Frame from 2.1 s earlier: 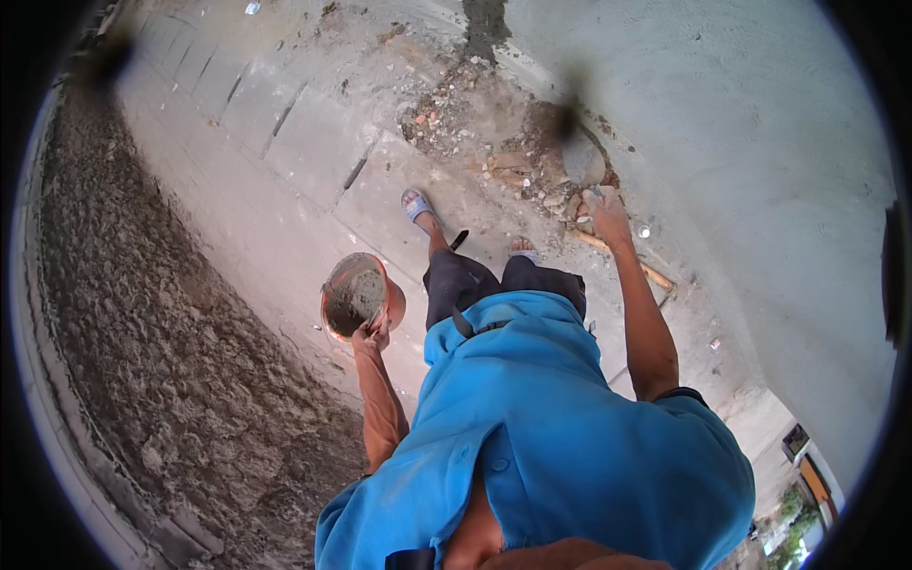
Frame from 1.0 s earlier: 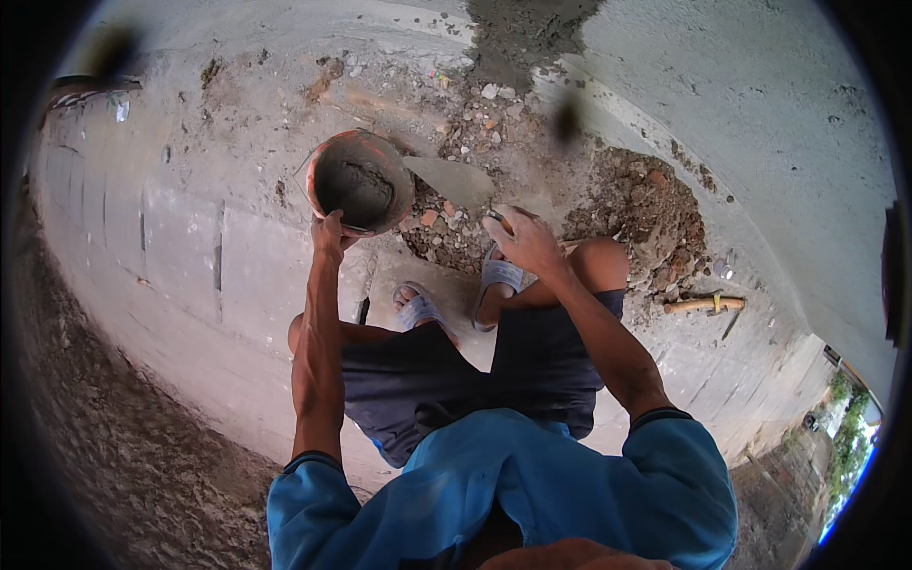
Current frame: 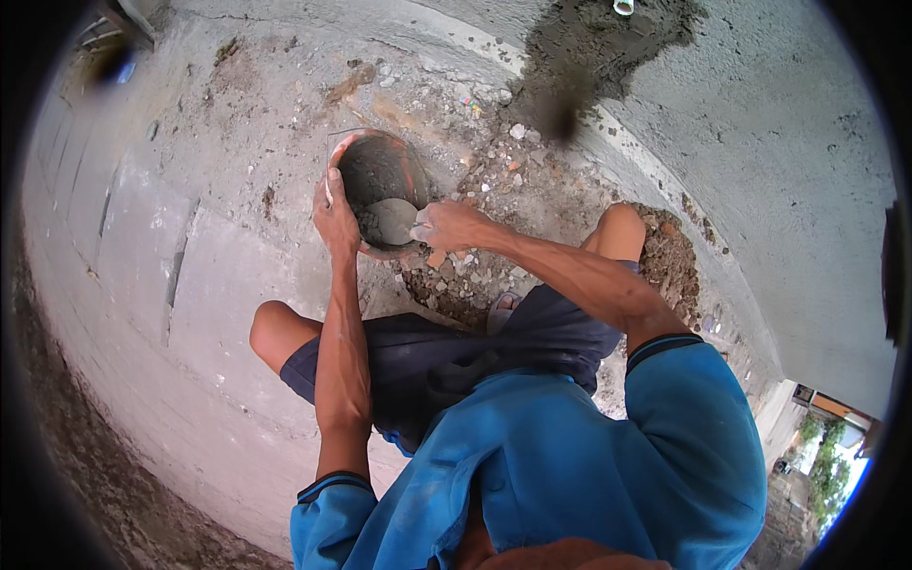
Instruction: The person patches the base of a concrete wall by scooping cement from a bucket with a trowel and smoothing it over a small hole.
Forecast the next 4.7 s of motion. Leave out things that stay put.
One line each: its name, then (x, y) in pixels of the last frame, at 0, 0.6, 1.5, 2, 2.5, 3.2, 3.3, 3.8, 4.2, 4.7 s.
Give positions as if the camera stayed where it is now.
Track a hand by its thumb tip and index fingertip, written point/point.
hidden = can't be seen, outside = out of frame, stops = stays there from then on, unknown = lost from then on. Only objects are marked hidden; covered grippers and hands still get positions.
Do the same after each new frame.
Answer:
orange-handled steel trowel: (398, 222) (423, 190) (391, 224) (420, 169) (396, 231) (487, 283) (498, 283) (612, 167) (581, 150) (611, 154)
right hand: (417, 233)/(431, 232) (445, 215)/(458, 205) (405, 203)/(419, 225) (450, 179)/(462, 170) (424, 239)/(432, 244) (553, 273)/(544, 267) (564, 273)/(553, 271) (639, 185)/(638, 198) (596, 181)/(605, 175) (625, 182)/(630, 175)

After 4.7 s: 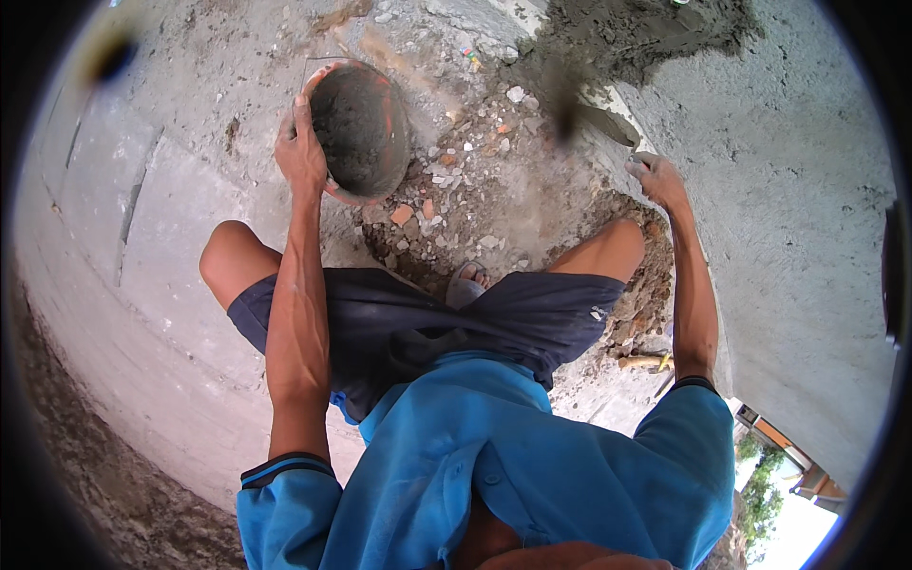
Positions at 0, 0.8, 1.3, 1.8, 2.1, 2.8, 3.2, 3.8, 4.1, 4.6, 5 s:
orange-handled steel trowel: (614, 128) (446, 124) (355, 176) (412, 180) (522, 173) (565, 99) (612, 90) (573, 72) (585, 76) (562, 75) (568, 92)
left hand: (298, 101)/(305, 103) (299, 105)/(307, 107) (307, 112)/(309, 108) (279, 115)/(296, 107) (290, 105)/(301, 101) stops
right hand: (624, 160)/(629, 155) (493, 153)/(503, 146) (380, 189)/(394, 192) (461, 210)/(465, 199) (575, 163)/(565, 178) (581, 131)/(591, 126) (628, 130)/(632, 127) (584, 107)/(591, 99) (601, 114)/(604, 109) (576, 98)/(591, 100) (588, 125)/(596, 124)

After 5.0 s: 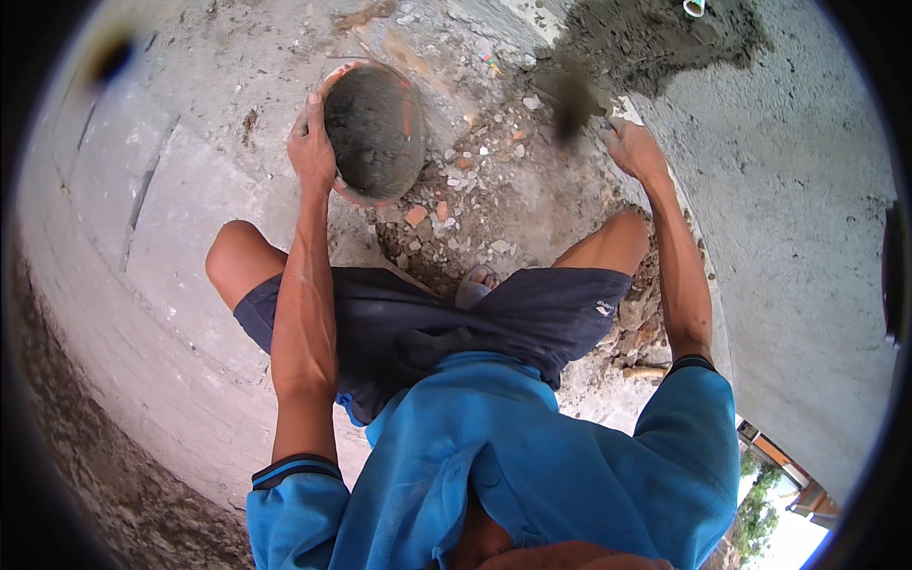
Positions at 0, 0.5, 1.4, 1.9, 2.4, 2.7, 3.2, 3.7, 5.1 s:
orange-handled steel trowel: (587, 100) (627, 108) (591, 119) (601, 80) (580, 97) (611, 84) (438, 121) (430, 114) (573, 115)
right hand: (606, 134)/(613, 133) (640, 144)/(648, 140) (606, 150)/(614, 148) (615, 108)/(625, 105) (596, 123)/(608, 122) (626, 116)/(633, 115) (477, 143)/(489, 141) (454, 143)/(469, 140) (598, 142)/(601, 145)

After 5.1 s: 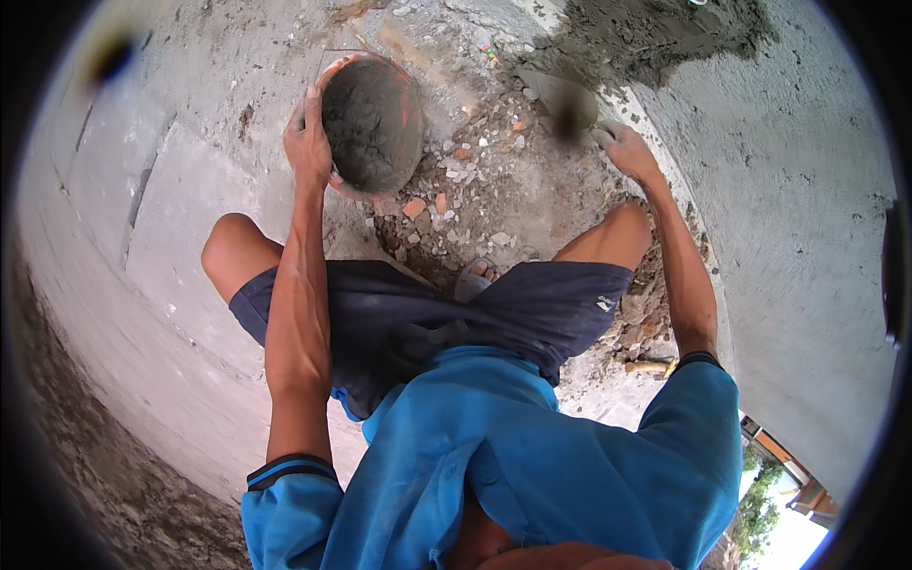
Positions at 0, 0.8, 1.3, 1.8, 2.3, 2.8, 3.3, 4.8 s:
orange-handled steel trowel: (569, 103) (607, 105) (642, 132) (439, 109) (404, 163) (455, 142) (692, 106) (407, 153)
left hand: (310, 92)/(317, 92) (309, 93)/(321, 92) (308, 87)/(324, 80) (327, 103)/(324, 99) (328, 101)/(329, 94) (308, 98)/(319, 92) (313, 93)/(323, 90) (324, 94)/(325, 90)
right hand: (594, 129)/(597, 132) (628, 141)/(629, 140) (655, 160)/(651, 166) (464, 138)/(474, 134) (427, 185)/(445, 179) (510, 181)/(517, 167) (722, 140)/(713, 152) (442, 181)/(452, 170)

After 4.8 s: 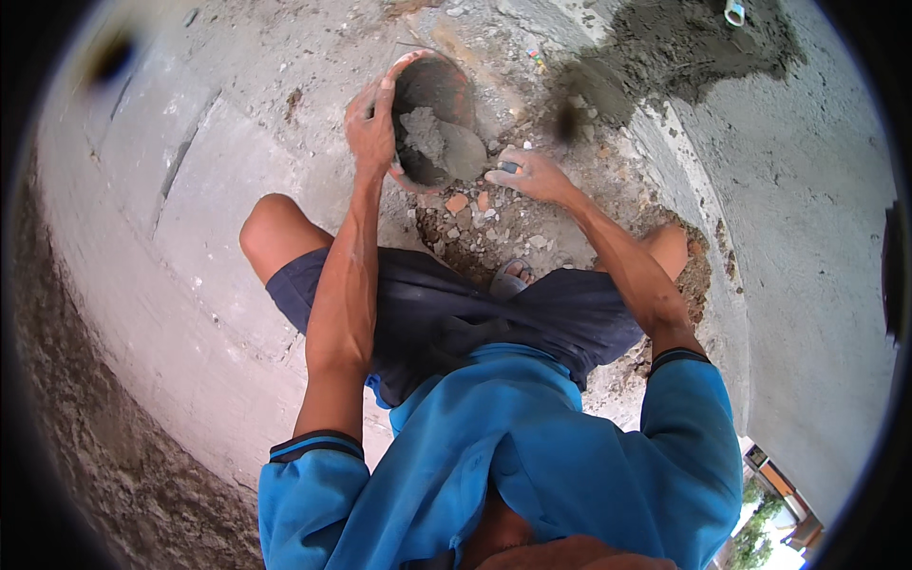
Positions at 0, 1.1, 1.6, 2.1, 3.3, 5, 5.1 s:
orange cement bucket: (430, 121) (424, 115) (420, 113) (415, 115) stops
orange-handled steel trowel: (457, 151) (696, 175) (701, 81) (729, 104) (668, 113) (691, 104) (700, 98)
left hand: (383, 85)/(382, 82) (368, 75)/(383, 73) (369, 73)/(384, 70) (364, 76)/(376, 73) (365, 72)/(372, 72) stops
right hand: (491, 181)/(500, 172) (724, 204)/(729, 213) (737, 115)/(738, 109) (752, 155)/(757, 148) (678, 157)/(688, 155) (704, 144)/(712, 133) (712, 147)/(717, 135)

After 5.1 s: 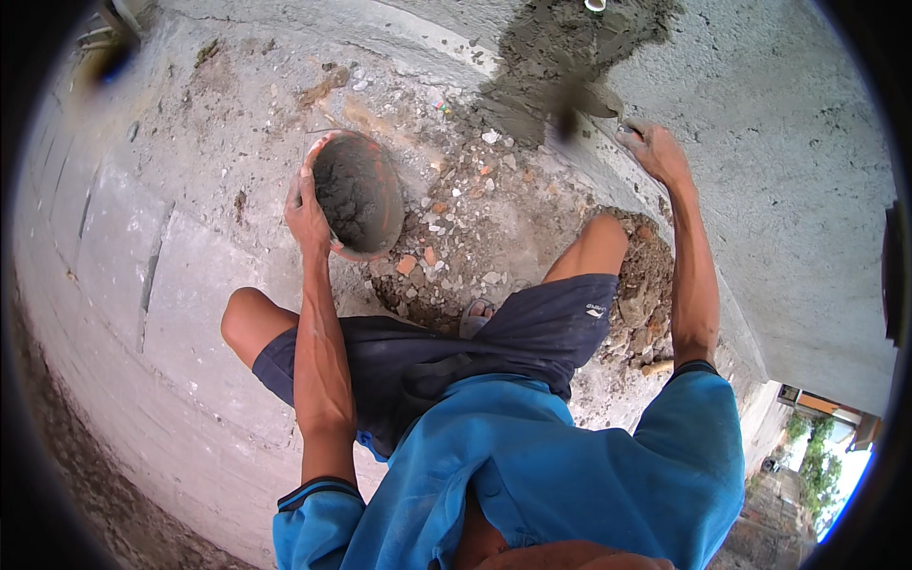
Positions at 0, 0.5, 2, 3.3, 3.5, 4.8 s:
orange-handled steel trowel: (598, 101) (608, 66) (622, 66) (362, 226) (368, 235) (427, 201)
right hand: (622, 141)/(625, 128) (651, 88)/(659, 81) (642, 112)/(654, 100) (392, 231)/(399, 227) (398, 243)/(409, 241) (467, 216)/(479, 213)

